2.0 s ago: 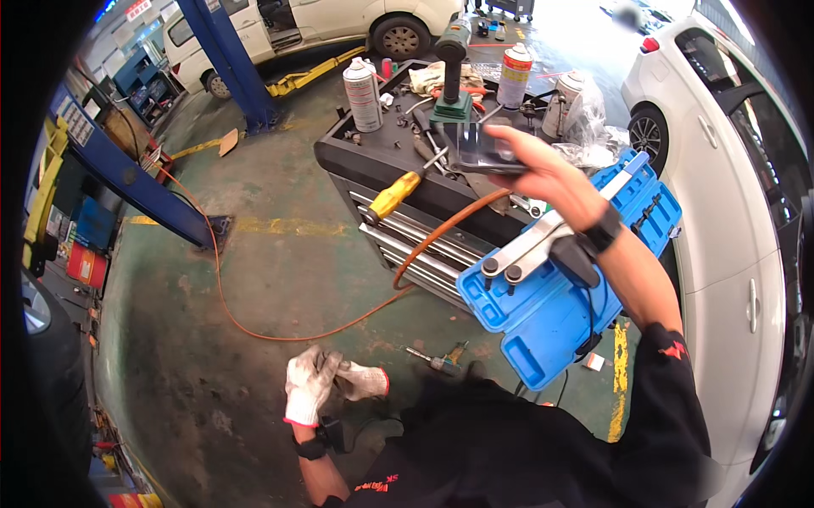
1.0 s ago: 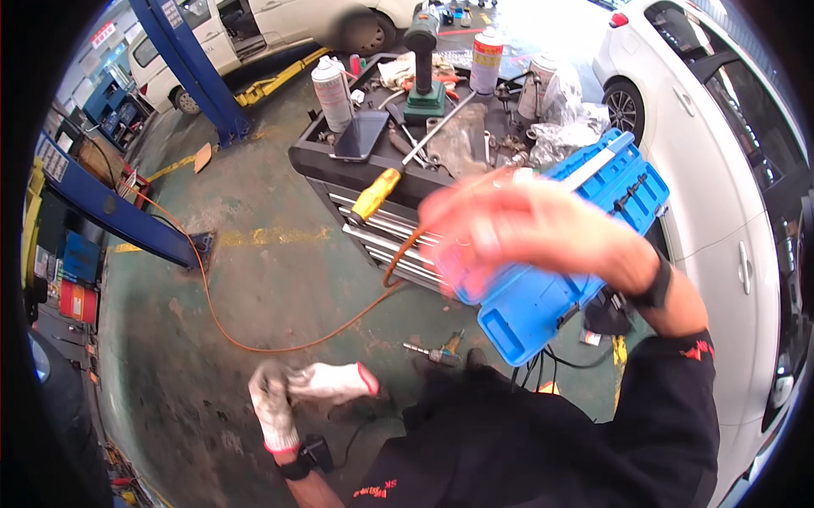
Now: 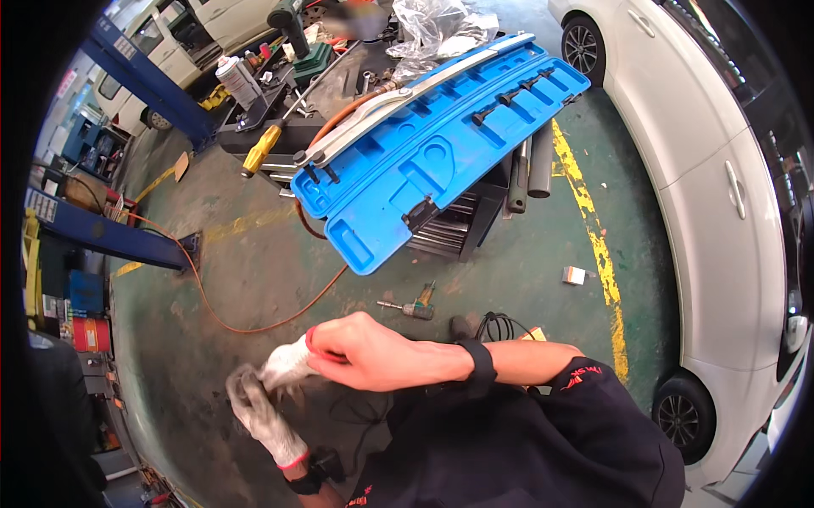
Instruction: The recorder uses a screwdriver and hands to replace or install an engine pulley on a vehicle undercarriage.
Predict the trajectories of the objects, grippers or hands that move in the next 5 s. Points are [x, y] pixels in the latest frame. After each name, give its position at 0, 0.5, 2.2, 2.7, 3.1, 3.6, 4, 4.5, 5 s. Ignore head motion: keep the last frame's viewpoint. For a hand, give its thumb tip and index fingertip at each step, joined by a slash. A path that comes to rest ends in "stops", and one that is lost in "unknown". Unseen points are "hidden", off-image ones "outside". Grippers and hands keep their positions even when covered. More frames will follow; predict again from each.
open blue tool case: [432, 146] [432, 146] [432, 146] [432, 146] [446, 141] [462, 154] [455, 147] [452, 164] [452, 164]
left hand: [246, 372]/[250, 373] [342, 386]/[330, 391] [385, 321]/[385, 303] [304, 275]/[315, 271] [335, 180]/[303, 175] [327, 216]/[311, 187] [342, 224]/[328, 189] [329, 242]/[308, 212] [304, 246]/[281, 222]
right hand: [322, 362]/[330, 355] [298, 353]/[273, 342] [387, 149]/[288, 153] [554, 188]/[544, 182] [549, 97]/[541, 102] [557, 106]/[552, 112] [579, 66]/[604, 59] [505, 26]/[500, 21] [445, 38]/[435, 34]

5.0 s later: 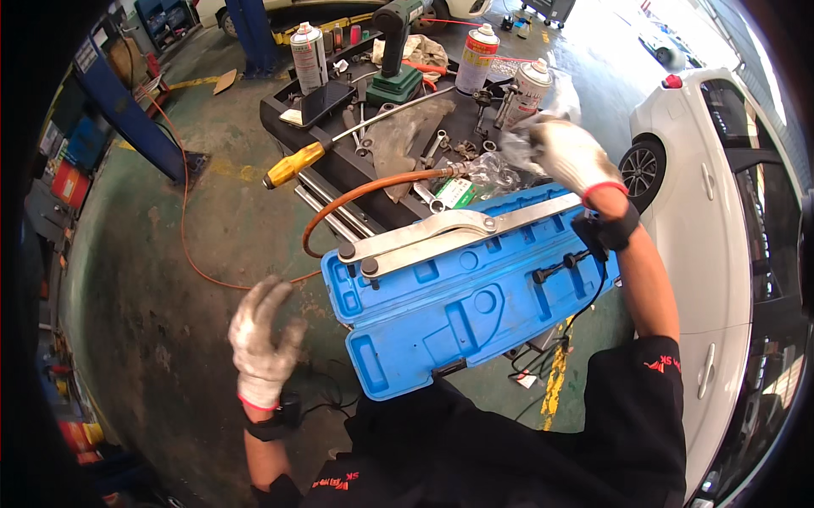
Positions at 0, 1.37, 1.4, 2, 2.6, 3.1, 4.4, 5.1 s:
crumpled clear plastic bag: [541, 133] [562, 133] stops
green-labelled plastic packet: [455, 192] [435, 134] [431, 147] [377, 412] [393, 421] [390, 401] [434, 385] [438, 376]
left hand: [296, 319]/[282, 286] [450, 96]/[439, 85] [445, 102]/[431, 92] [363, 403]/[364, 373] [357, 401]/[362, 384] [365, 343]/[372, 340] [440, 387]/[437, 364] [438, 405]/[478, 406]
right hand: [541, 154]/[533, 140] [581, 214]/[582, 160] [590, 220]/[589, 161] [401, 402]/[396, 380] [413, 408]/[410, 392] [405, 405]/[394, 407] [471, 353]/[458, 353] [447, 339]/[438, 337]

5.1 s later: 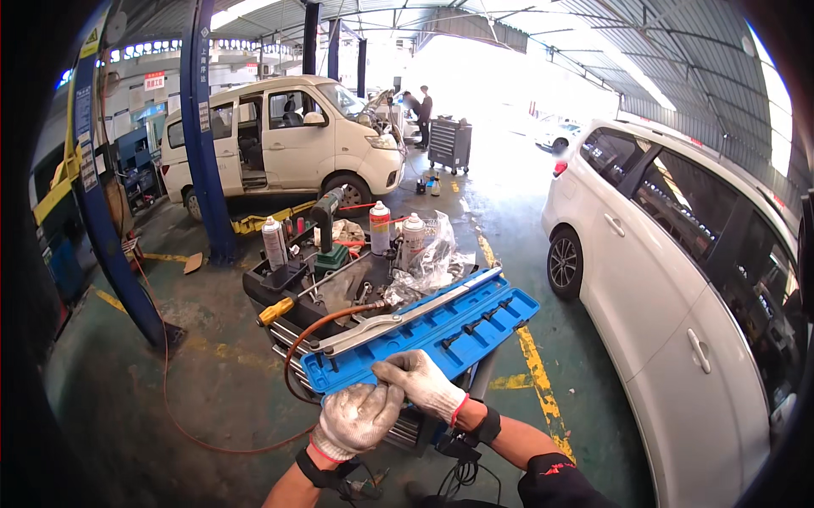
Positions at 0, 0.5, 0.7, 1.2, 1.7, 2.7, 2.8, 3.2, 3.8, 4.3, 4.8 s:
green-labelled plastic packet: [379, 400] [378, 391] [372, 374] [390, 384] [391, 389] [391, 404] [390, 398] [367, 360] [376, 373] [385, 375] [398, 375]
left hand: [380, 409]/[396, 388] [365, 368]/[334, 332] [396, 404]/[354, 352] [370, 374]/[363, 356] [384, 380]/[375, 348] [357, 390]/[370, 373] [358, 390]/[369, 373] [333, 345]/[335, 341] [330, 346]/[340, 352] [362, 366]/[360, 350] [361, 366]/[369, 365]
right hand: [373, 365]/[374, 377] [381, 352]/[380, 362] [390, 354]/[387, 334] [398, 373]/[397, 350] [390, 376]/[389, 370] [387, 364]/[381, 372] [393, 357]/[388, 364] [443, 317]/[438, 325] [407, 362]/[402, 360] [410, 358]/[414, 355] [414, 340]/[416, 334]

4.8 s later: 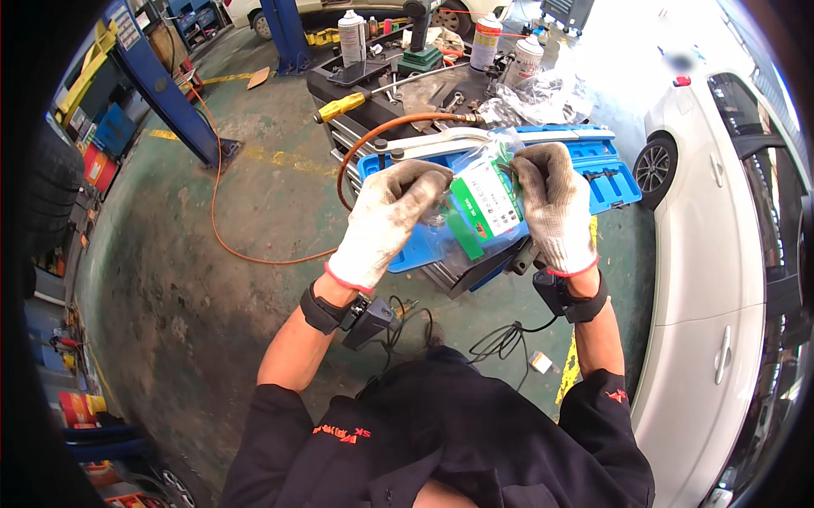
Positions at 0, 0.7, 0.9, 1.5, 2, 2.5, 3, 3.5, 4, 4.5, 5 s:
green-labelled plastic packet: [483, 203] [487, 227] [475, 229] [480, 219] [495, 201] [546, 185] [540, 183] [531, 167] [519, 214] [499, 212] [495, 205]
black rubber seal ring: hidden hidden hidden hidden [465, 196] [447, 182] [460, 194] [462, 194] stops
left hand: [438, 177]/[447, 180] [449, 229]/[441, 219] [448, 223]/[435, 207] [458, 219]/[462, 210] [458, 189]/[442, 181] [444, 178]/[430, 172] [469, 184]/[456, 161] [492, 185]/[457, 136] [470, 223]/[477, 187] [452, 224]/[456, 191] [457, 222]/[458, 188]
right hand: [517, 164]/[522, 158] [518, 177]/[522, 165] [502, 183]/[509, 173] [490, 171]/[495, 161] [535, 160]/[542, 155] [578, 153]/[582, 156] [557, 181]/[562, 179] [568, 176]/[569, 175] [604, 193]/[607, 183] [567, 212]/[574, 190] [553, 197]/[560, 179]

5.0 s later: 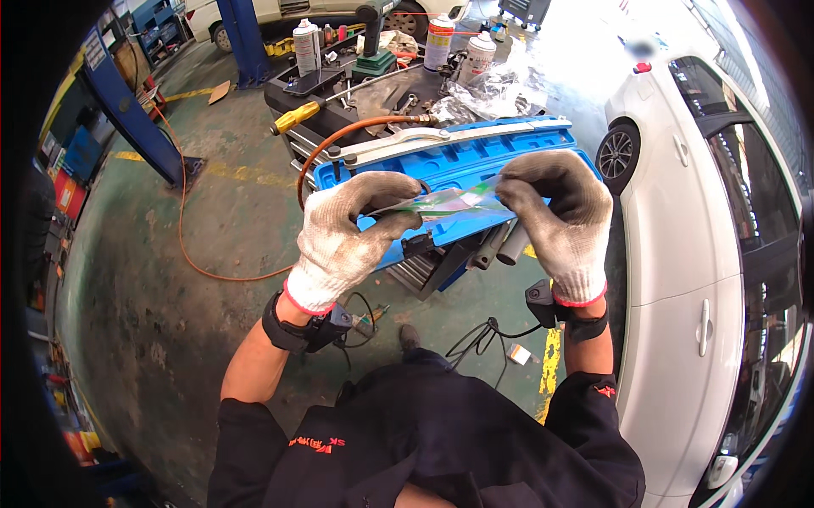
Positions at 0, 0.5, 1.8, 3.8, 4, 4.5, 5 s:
green-labelled plastic packet: [448, 202] [432, 203] [429, 90] hidden hidden hidden hidden
black rubber seal ring: [417, 189] hidden [473, 201] [477, 204] [477, 204] hidden hidden
long yellow-handled screwdriver: [320, 105] [320, 105] [320, 105] [320, 105] [336, 97] [234, 202] [178, 501]
left hand: [410, 222]/[408, 188] [407, 189]/[388, 137] [474, 220]/[486, 182] [255, 485]/[244, 477] [246, 465]/[234, 455] [244, 483]/[234, 477] outside
right hand: [503, 188]/[509, 170] [453, 213]/[442, 168] [517, 199]/[513, 181] [254, 196]/[257, 201] [307, 101]/[301, 110] [232, 224]/[231, 224] [174, 482]/[176, 484]

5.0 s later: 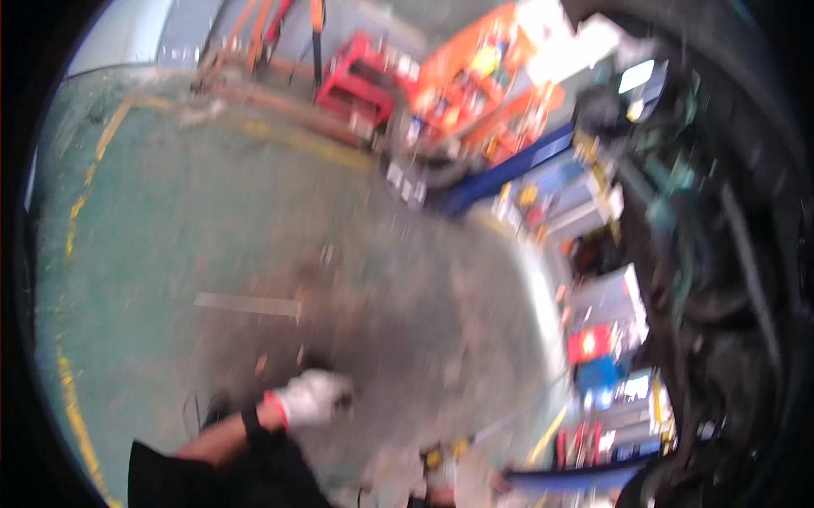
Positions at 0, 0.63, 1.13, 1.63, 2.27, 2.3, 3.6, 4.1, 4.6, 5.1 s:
long yellow-handled screwdriver: [468, 442] [569, 236] [609, 172] [627, 148] [638, 128] [636, 131] [629, 104] [644, 129] [644, 133] [644, 104]
left hand: [349, 409]/[348, 397] [454, 216]/[462, 215] [509, 202]/[523, 206] [568, 165]/[588, 170] [664, 144]/[678, 145] [668, 141]/[682, 140] [711, 159]/[719, 148] [715, 167]/[722, 155] [714, 167]/[722, 155] [690, 138]/[698, 117]
right hand: [468, 450]/[463, 438] [539, 252]/[543, 258] [586, 185]/[596, 196] [607, 142]/[616, 159] [601, 113]/[625, 138] [600, 112]/[624, 137] [589, 84]/[614, 110] [603, 106]/[635, 130] [604, 116]/[637, 126] [607, 93]/[638, 94]

